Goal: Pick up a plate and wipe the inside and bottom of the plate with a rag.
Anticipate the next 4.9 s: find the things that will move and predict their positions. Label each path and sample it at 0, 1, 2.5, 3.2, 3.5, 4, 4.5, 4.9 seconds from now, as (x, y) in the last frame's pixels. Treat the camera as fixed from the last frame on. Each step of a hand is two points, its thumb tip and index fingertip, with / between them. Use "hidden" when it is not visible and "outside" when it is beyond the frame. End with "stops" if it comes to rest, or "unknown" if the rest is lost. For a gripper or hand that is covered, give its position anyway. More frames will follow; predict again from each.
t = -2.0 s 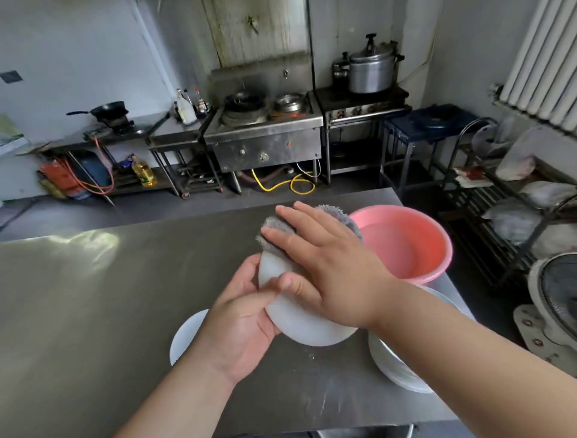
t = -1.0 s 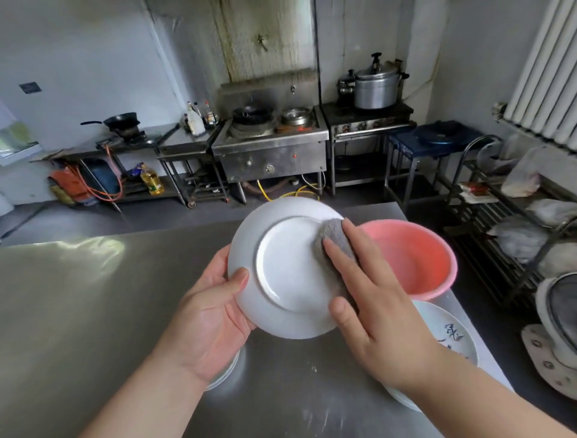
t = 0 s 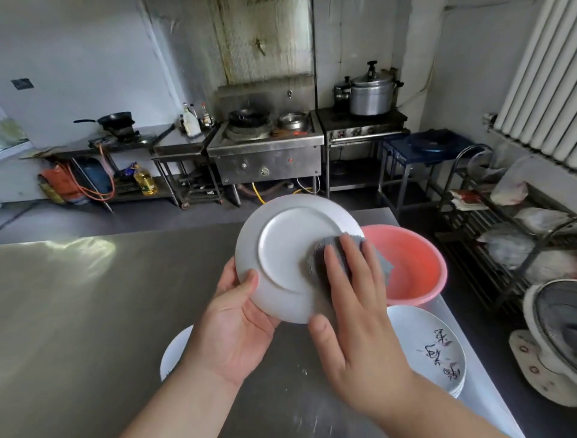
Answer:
white plate with black calligraphy: (299, 258) (281, 260) (295, 258) (274, 238) (263, 238) (309, 309) (399, 364) (418, 337)
gray rag: (341, 262) (334, 260) (328, 242) (291, 237) (268, 238) (357, 328) (484, 405) (507, 339)
left hand: (260, 271)/(264, 241) (262, 264)/(279, 240) (266, 256)/(291, 245) (243, 234)/(269, 233) (228, 234)/(263, 233) (259, 277)/(282, 276) (364, 328)/(373, 325) (381, 286)/(388, 283)
right hand: (315, 305)/(329, 250) (314, 290)/(315, 246) (335, 249)/(333, 227) (255, 271)/(274, 232) (240, 275)/(248, 237) (366, 269)/(347, 275) (465, 331)/(454, 359) (484, 326)/(483, 330)

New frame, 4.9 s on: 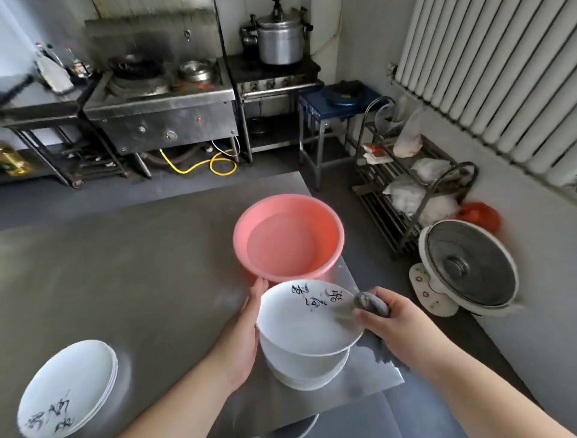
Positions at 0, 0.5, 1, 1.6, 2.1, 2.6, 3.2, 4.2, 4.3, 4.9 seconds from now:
white plate with black calligraphy: (66, 388) (66, 388) (66, 388) (66, 388) (69, 387) (68, 392) (139, 374) (181, 381) stops
gray rag: (375, 318) (356, 327) (347, 298) (140, 344) (112, 367) (108, 373) (186, 361) (195, 374) (194, 367) (214, 362)
left hand: (256, 284)/(271, 274) (280, 323)/(264, 294) (263, 327)/(253, 296) (17, 405)/(21, 394) (23, 409)/(20, 418) (28, 409)/(23, 414) (108, 395)/(99, 387) (167, 417)/(158, 368) (165, 415)/(157, 368) (170, 425)/(155, 367)
right hand: (355, 309)/(357, 310) (349, 329)/(343, 318) (333, 302)/(338, 290) (129, 356)/(141, 347) (107, 372)/(107, 374) (106, 375)/(110, 382) (179, 359)/(179, 365) (169, 414)/(193, 365) (173, 405)/(196, 357) (189, 411)/(211, 357)

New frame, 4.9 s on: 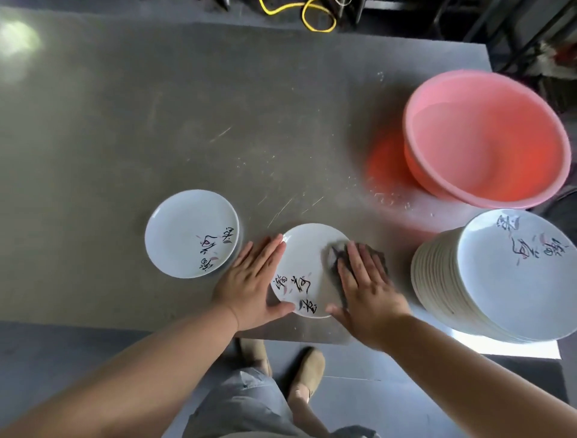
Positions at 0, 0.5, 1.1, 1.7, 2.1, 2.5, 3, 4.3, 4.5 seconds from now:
white plate with black calligraphy: (313, 270) (314, 270) (312, 270) (313, 268) (314, 264) (313, 261) (312, 272) (308, 270) (303, 277)
gray rag: (353, 263) (348, 269) (349, 241) (357, 244) (359, 251) (358, 266) (363, 272) (358, 281) (354, 288)
left hand: (290, 303)/(279, 242) (293, 299)/(279, 241) (292, 300)/(281, 242) (294, 298)/(280, 242) (296, 296)/(280, 241) (313, 297)/(273, 257) (301, 299)/(286, 254) (315, 310)/(278, 256) (323, 321)/(281, 279)
right hand: (325, 303)/(342, 254) (326, 332)/(319, 285) (313, 277)/(325, 234) (317, 268)/(332, 230) (315, 272)/(340, 238) (315, 286)/(338, 254) (317, 297)/(336, 257) (319, 304)/(335, 264) (322, 313)/(332, 271)

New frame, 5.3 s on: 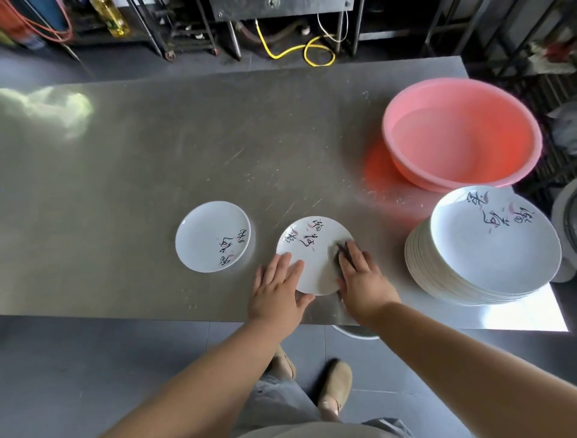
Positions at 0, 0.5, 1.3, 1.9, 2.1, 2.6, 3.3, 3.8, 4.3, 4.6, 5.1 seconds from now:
white plate with black calligraphy: (316, 256) (315, 255) (284, 133) (233, 48) (225, 51) (202, 29) (225, 54) (305, 55) (433, 112) (411, 96) (458, 137)
gray rag: (345, 257) (364, 281) (370, 118) (276, 14) (248, 65) outside outside (413, 17) outside (571, 55) (569, 105)
left hand: (308, 292)/(298, 260) (279, 250)/(280, 268) (224, 122)/(246, 98) (172, 50)/(200, 13) (162, 46)/(188, 8) (136, 22)/outside (151, 43)/(191, 0) (215, 64)/(244, 7) (351, 120)/(366, 68) (366, 113)/(383, 60) (464, 179)/(449, 115)
right hand: (337, 277)/(340, 249) (365, 251)/(360, 272) (401, 102)/(379, 75) (236, 72)/outside (179, 157)/(244, 64) outside outside (407, 14)/outside outside outside outside/(573, 47)

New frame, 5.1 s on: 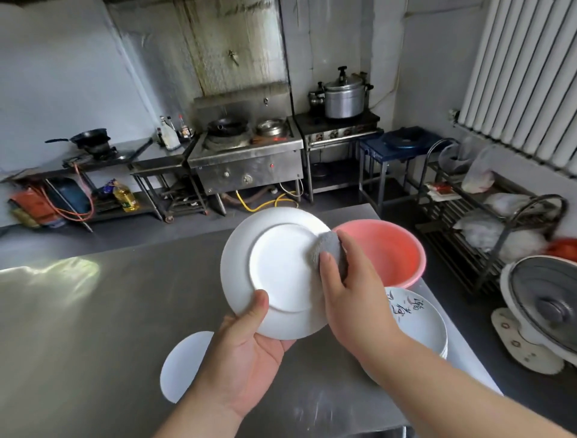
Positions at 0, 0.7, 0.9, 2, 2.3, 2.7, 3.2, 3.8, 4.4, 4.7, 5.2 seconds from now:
white plate with black calligraphy: (281, 272) (285, 272) (282, 269) (297, 268) (299, 264) (322, 250) (390, 309) (409, 311) (395, 330) (396, 330) (402, 324)
gray rag: (329, 253) (319, 229) (325, 254) (334, 235) (342, 281) (336, 267) (499, 339) (472, 311) (446, 316) (434, 300) (288, 312)
left hand: (276, 287)/(285, 263) (271, 280)/(284, 254) (271, 276)/(291, 257) (272, 261)/(290, 251) (285, 266)/(306, 257) (303, 248)/(331, 247) (359, 282)/(374, 275) (381, 273)/(376, 268) (387, 323)/(358, 295) (378, 320)/(352, 292) (232, 348)/(225, 337)
right hand: (324, 251)/(328, 233) (320, 231)/(314, 221) (326, 257)/(324, 239) (336, 240)/(327, 228) (319, 286)/(345, 259) (322, 279)/(354, 249) (449, 275)/(441, 287) (455, 298)/(453, 280) (442, 317)/(437, 321) (430, 301)/(433, 303) (279, 308)/(282, 297)

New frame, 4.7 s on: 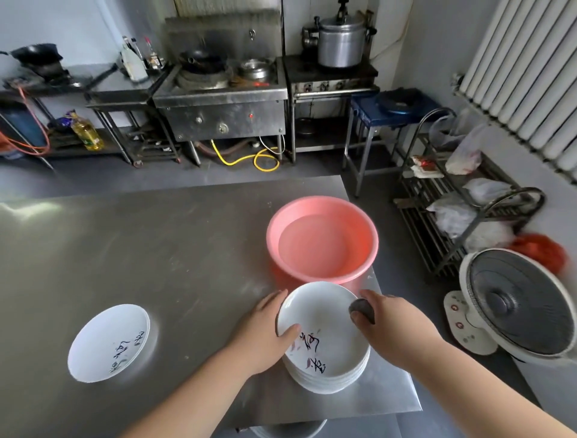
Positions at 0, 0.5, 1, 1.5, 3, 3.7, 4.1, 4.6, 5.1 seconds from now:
white plate with black calligraphy: (108, 342) (108, 342) (108, 342) (115, 344) (202, 365) (204, 360) (207, 363) stops
gray rag: (362, 310) (199, 305) (176, 336) (157, 363) (242, 348) (208, 341) (230, 342) (235, 352) (231, 331)
left hand: (298, 323)/(283, 285) (134, 337)/(134, 320) (66, 360)/(64, 356) (82, 358)/(80, 357) (183, 399)/(177, 346) (186, 399)/(178, 345) (185, 398)/(181, 346) (185, 398)/(182, 346) (186, 399)/(186, 348)
right hand: (357, 311)/(361, 312) (188, 300)/(199, 285) (123, 335)/(148, 332) (146, 343)/(148, 351) (231, 344)/(246, 342) (171, 390)/(188, 345) (199, 383)/(218, 339) (209, 403)/(224, 356) (202, 370)/(223, 329)

